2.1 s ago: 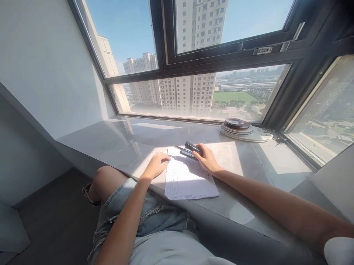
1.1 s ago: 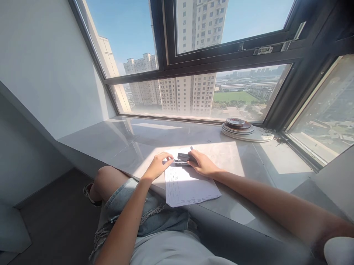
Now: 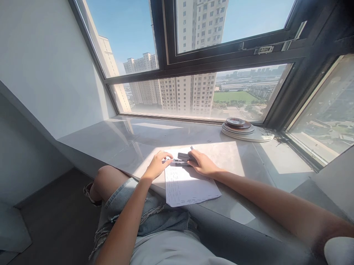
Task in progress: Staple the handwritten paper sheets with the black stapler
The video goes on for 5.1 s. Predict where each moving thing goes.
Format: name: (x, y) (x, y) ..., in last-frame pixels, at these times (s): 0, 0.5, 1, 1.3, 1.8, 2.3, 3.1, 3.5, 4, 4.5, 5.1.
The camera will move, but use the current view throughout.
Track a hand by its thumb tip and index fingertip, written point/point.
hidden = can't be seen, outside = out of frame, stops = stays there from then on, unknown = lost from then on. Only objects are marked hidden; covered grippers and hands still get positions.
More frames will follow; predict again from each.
black stapler: (185, 160) (185, 160) (186, 159) (185, 159) (191, 157) (198, 158) stops
handwritten paper sheets: (189, 182) (189, 182) (189, 182) (189, 182) (190, 175) (171, 164) (173, 165) (173, 165) (174, 167) (175, 168) (179, 167)
left hand: (171, 160)/(173, 160) (172, 161)/(175, 161) (172, 161)/(170, 158) (178, 167)/(177, 157) (189, 171)/(183, 161) (185, 169)/(185, 161) (184, 171)/(194, 170) (184, 173)/(195, 171) (185, 176)/(195, 171) (185, 176)/(195, 171) (190, 175)/(196, 169)
right hand: (189, 161)/(191, 161) (189, 161)/(191, 160) (189, 161)/(191, 161) (189, 161)/(190, 160) (191, 159)/(192, 155) (206, 159)/(202, 158) (192, 150)/(204, 159) (193, 150)/(203, 159) stops

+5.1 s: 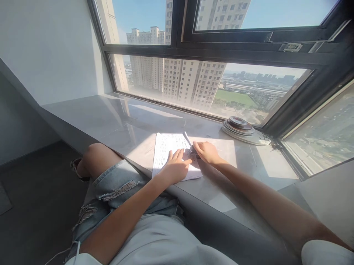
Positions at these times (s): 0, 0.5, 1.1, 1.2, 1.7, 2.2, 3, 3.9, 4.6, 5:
black stapler: (194, 151) (192, 150) (192, 150) (192, 150) (192, 150) (192, 150) (190, 151) (207, 144) (208, 144) (188, 140)
handwritten paper sheets: (175, 156) (180, 156) (180, 156) (180, 157) (180, 157) (180, 157) (180, 157) (178, 156) (168, 149) (166, 148)
left hand: (185, 165)/(191, 161) (193, 167)/(194, 164) (193, 166)/(196, 163) (194, 166)/(196, 163) (195, 168)/(195, 165) (194, 168)/(194, 166) (193, 167)/(194, 166) (193, 166)/(196, 157) (173, 147)/(174, 146) (144, 139)/(146, 135)
right hand: (193, 142)/(198, 153) (194, 142)/(194, 149) (194, 142)/(194, 150) (194, 142)/(194, 150) (194, 142)/(194, 150) (193, 142)/(194, 150) (191, 146)/(192, 151) (213, 137)/(210, 144) (205, 145)/(208, 144) (186, 141)/(188, 138)

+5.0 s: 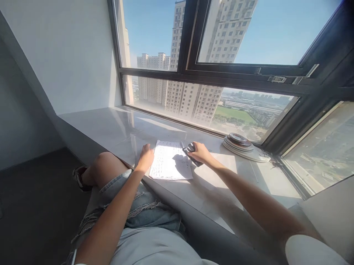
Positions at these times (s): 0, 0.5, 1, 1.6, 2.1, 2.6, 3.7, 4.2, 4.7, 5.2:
black stapler: (191, 154) (174, 149) (213, 162) (213, 162) (213, 162) (213, 162) (184, 158) (184, 159) stops
handwritten paper sheets: (170, 160) (173, 165) (216, 185) (191, 172) (168, 173) (190, 178) stops
left hand: (150, 150)/(152, 147) (148, 153)/(152, 148) (149, 156)/(154, 151) (149, 156)/(153, 153) (148, 155)/(153, 150) (158, 157)/(162, 151) (172, 163)/(175, 156) (176, 167)/(177, 161) (175, 167)/(172, 153) (175, 165)/(172, 152)
right hand: (190, 154)/(192, 152) (171, 149)/(170, 147) (215, 148)/(212, 150) (186, 149)/(188, 144) (169, 148)/(170, 142) (186, 152)/(184, 148) (191, 161)/(189, 156) (196, 160)/(191, 158) unknown

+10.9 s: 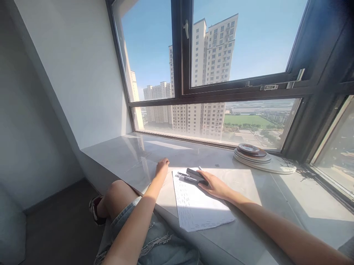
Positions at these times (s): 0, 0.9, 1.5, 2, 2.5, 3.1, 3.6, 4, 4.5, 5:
left hand: (169, 163)/(171, 164) (184, 171)/(186, 172) (182, 174)/(186, 174) (183, 176)/(186, 176) (182, 176)/(186, 177) (179, 174)/(183, 175) (180, 174)/(183, 174) (185, 176)/(184, 169) (184, 174)/(180, 170) (188, 182)/(187, 171)

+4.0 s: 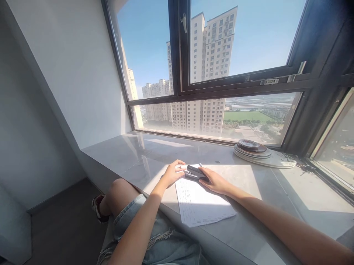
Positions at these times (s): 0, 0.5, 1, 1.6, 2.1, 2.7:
left hand: (186, 173)/(185, 166) (184, 170)/(180, 166) (188, 178)/(188, 167) (184, 172)/(188, 171) stops

